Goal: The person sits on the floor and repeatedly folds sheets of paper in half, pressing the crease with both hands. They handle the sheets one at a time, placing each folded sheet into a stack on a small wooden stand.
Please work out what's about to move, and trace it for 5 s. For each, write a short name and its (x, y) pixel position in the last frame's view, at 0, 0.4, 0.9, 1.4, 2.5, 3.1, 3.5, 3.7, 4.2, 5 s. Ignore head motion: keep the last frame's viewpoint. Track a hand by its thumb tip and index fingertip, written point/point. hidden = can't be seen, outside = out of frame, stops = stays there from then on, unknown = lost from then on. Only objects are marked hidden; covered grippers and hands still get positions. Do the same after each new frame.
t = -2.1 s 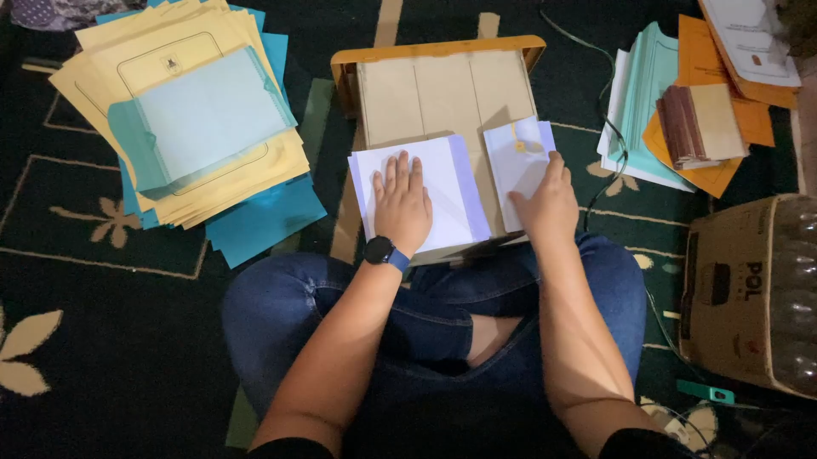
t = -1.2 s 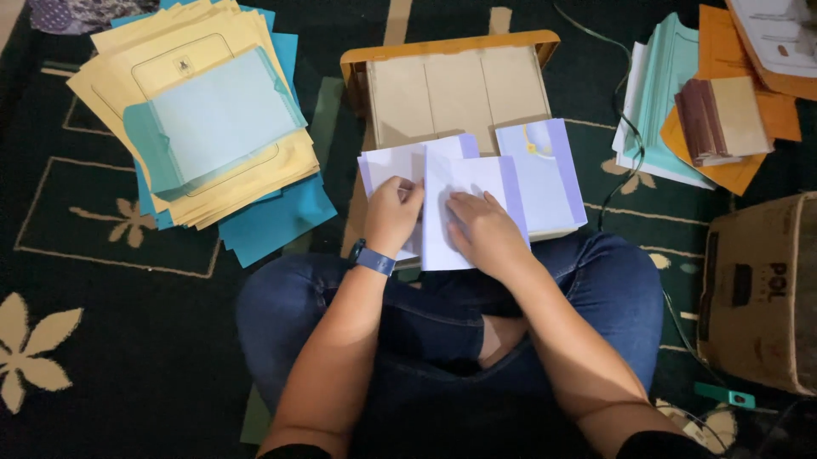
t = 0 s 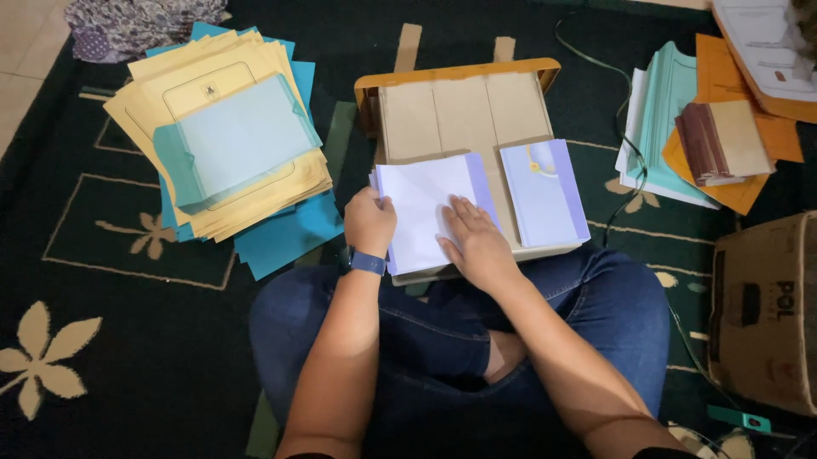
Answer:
lavender folding card: (434, 212) (415, 211) (415, 211) (415, 211) (415, 211) (415, 211) (415, 211) hidden hidden hidden
lavender folding card: (544, 193) (544, 193) (544, 193) (544, 193) (535, 185) (467, 192) (455, 190) (438, 189) (441, 206) (436, 207)
left hand: (384, 201)/(380, 202) (422, 200)/(408, 173) (424, 202)/(419, 172) (425, 202)/(417, 174) (467, 195)/(466, 185) (436, 200)/(433, 190) (440, 183)/(429, 215) (449, 188)/(432, 221) (409, 217)/(401, 220) (414, 203)/(403, 174)
right hand: (442, 240)/(443, 207) (442, 237)/(442, 203) (447, 211)/(461, 179) (450, 213)/(462, 182) (516, 198)/(515, 196) (475, 219)/(479, 205) (452, 216)/(464, 181) (445, 216)/(425, 208) (442, 239)/(443, 207) (428, 213)/(419, 185)

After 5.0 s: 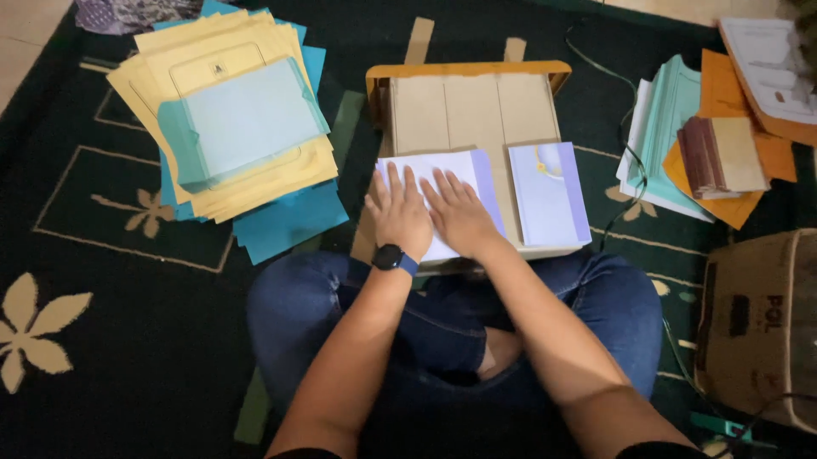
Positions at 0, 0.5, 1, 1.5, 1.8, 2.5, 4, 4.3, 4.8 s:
lavender folding card: (440, 204) (440, 204) (443, 210) (460, 190) (469, 188) (448, 202) stops
lavender folding card: (549, 194) (549, 194) (549, 194) (549, 194) (549, 194) (549, 194) (549, 194) (548, 193) (469, 182)
stack of open lavender sheets: (440, 207) (440, 207) (443, 210) (460, 190) (469, 188) (446, 204) (438, 210) stops
left hand: (418, 200)/(408, 170) (415, 205)/(406, 173) (404, 194)/(386, 192) (426, 193)/(431, 159) (433, 193)/(397, 161) (413, 196)/(391, 189) (410, 204)/(405, 172) (417, 199)/(407, 173) (469, 199)/(470, 203)
right hand: (431, 211)/(423, 182) (440, 227)/(436, 191) (485, 196)/(509, 177) (506, 197)/(529, 155) (514, 200)/(546, 161) (484, 195)/(495, 180) (520, 206)/(539, 200) (513, 211)/(536, 208) (459, 224)/(462, 225)

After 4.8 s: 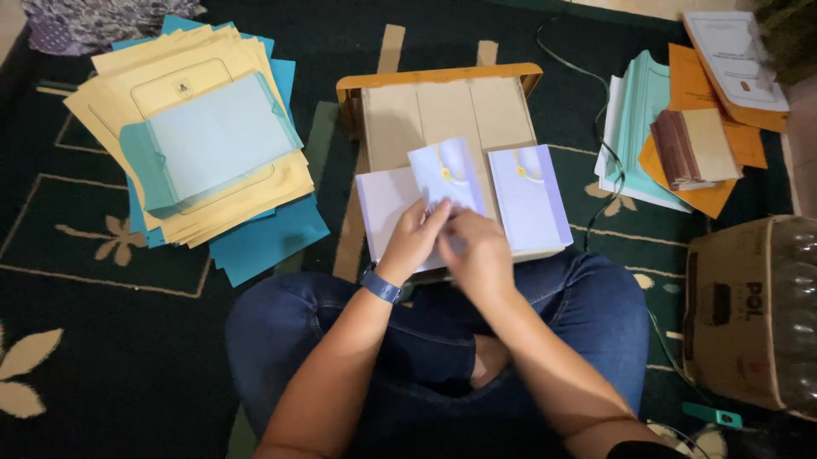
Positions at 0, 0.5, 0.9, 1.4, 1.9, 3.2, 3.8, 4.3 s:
lavender folding card: (449, 189) (429, 207) (431, 210) (427, 211) (417, 213) (440, 208) stops
left hand: (451, 206)/(453, 209) (402, 195)/(381, 167) (453, 209)/(424, 196) (451, 212)/(423, 197) (366, 218)/(362, 220) (418, 215)/(420, 181) stops
right hand: (442, 232)/(445, 233) (455, 221)/(458, 208) (454, 215)/(455, 219) (456, 216)/(459, 222) (479, 214)/(478, 215) (440, 237)/(424, 211) (503, 210)/(528, 194) (518, 210)/(562, 189)

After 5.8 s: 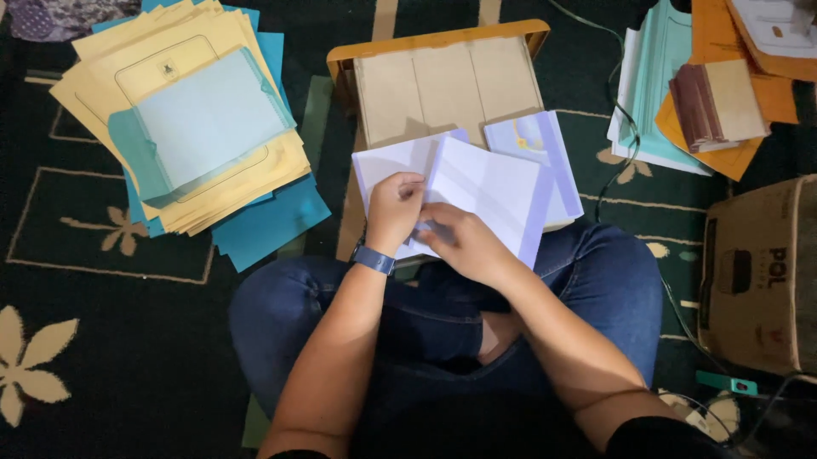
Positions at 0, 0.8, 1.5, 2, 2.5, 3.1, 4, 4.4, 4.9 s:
lavender folding card: (479, 204) (419, 193) (420, 194) (420, 194) (420, 194) hidden hidden hidden hidden
lavender folding card: (536, 159) (536, 159) (536, 159) (527, 169) (510, 176) (418, 187) (417, 197) stops
left hand: (422, 189)/(424, 179) (365, 195)/(349, 179) (414, 181)/(405, 150) (414, 184)/(406, 153) (429, 175)/(426, 172) (375, 182)/(367, 177) (394, 184)/(387, 154) (392, 184)/(381, 155) (388, 182)/(344, 152)
right hand: (423, 237)/(415, 218) (439, 208)/(439, 174) (466, 206)/(473, 183) (497, 207)/(554, 156) (491, 200)/(494, 189) (427, 227)/(426, 210) (416, 209)/(409, 176) (419, 223)/(418, 185) (444, 206)/(470, 166)

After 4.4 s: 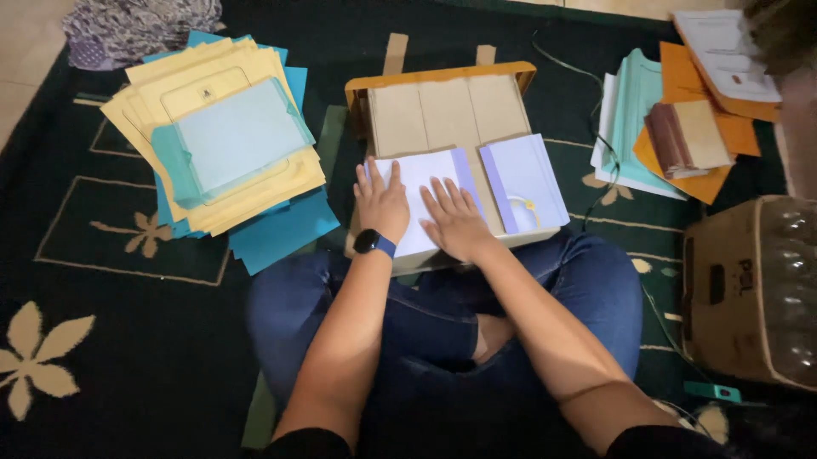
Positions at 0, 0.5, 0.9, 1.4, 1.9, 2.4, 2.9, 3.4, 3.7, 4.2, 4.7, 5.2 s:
lavender folding card: (423, 201) (424, 192) (416, 172) (416, 172) (416, 172) (416, 172) (416, 172) (416, 172) (416, 172) hidden hidden hidden
lavender folding card: hidden hidden hidden hidden (460, 180) (493, 166) (514, 179) (519, 179) (471, 188) (413, 186) (425, 191) (421, 196)
stack of folded lavender cards: (525, 185) (525, 185) (514, 177) (486, 173) (449, 171) (489, 155) (507, 169) stops
left hand: (402, 189)/(393, 163) (398, 187)/(361, 160) (405, 178)/(389, 151) (463, 200)/(467, 177) (446, 191)/(427, 172) (426, 181)/(416, 165) (436, 187)/(442, 183) (436, 189)/(442, 186) (437, 170)/(435, 166) (384, 177)/(378, 172) (389, 191)/(370, 167) (385, 197)/(372, 168)
right hand: (425, 223)/(425, 190) (449, 208)/(472, 174) (527, 198)/(551, 196) (491, 203)/(495, 179) (463, 210)/(481, 164) (511, 183)/(516, 160) (522, 190)/(548, 177) (522, 199)/(556, 160) (446, 204)/(442, 188) (443, 200)/(448, 180) (431, 211)/(431, 180) (419, 209)/(415, 180)

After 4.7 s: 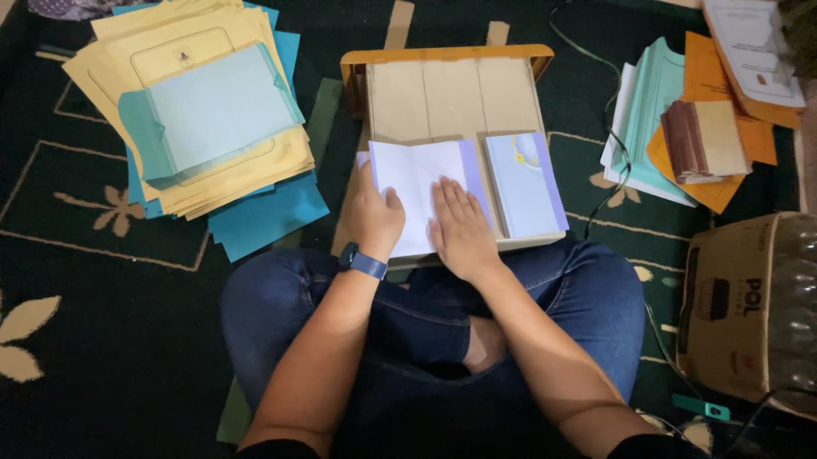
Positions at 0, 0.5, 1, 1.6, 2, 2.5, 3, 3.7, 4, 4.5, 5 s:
lavender folding card: (428, 196) (424, 201) (424, 201) (449, 194) (450, 186) (441, 194) (424, 206) stops
lavender folding card: (526, 185) (526, 185) (526, 185) (526, 185) (526, 185) (526, 185) (526, 185) (526, 185) (534, 193) (443, 208) (402, 190)
stack of open lavender sheets: (424, 201) (424, 201) (424, 201) (448, 195) (448, 187) (440, 194) (423, 206) (416, 209) stops
left hand: (389, 193)/(369, 165) (383, 198)/(370, 166) (378, 199)/(365, 163) (377, 180)/(363, 134) (407, 188)/(393, 153) (402, 187)/(382, 175) (410, 209)/(426, 179) (412, 206)/(422, 179) (414, 206)/(422, 181) (424, 199)/(417, 183) (449, 196)/(423, 174)
right hand: (434, 221)/(436, 185) (421, 216)/(417, 182) (418, 241)/(415, 200) (498, 185)/(527, 152) (490, 198)/(508, 157) (489, 198)/(501, 163) (467, 208)/(483, 175) (501, 207)/(526, 193) (524, 202)/(530, 205) (427, 235)/(427, 237) (467, 208)/(464, 217)

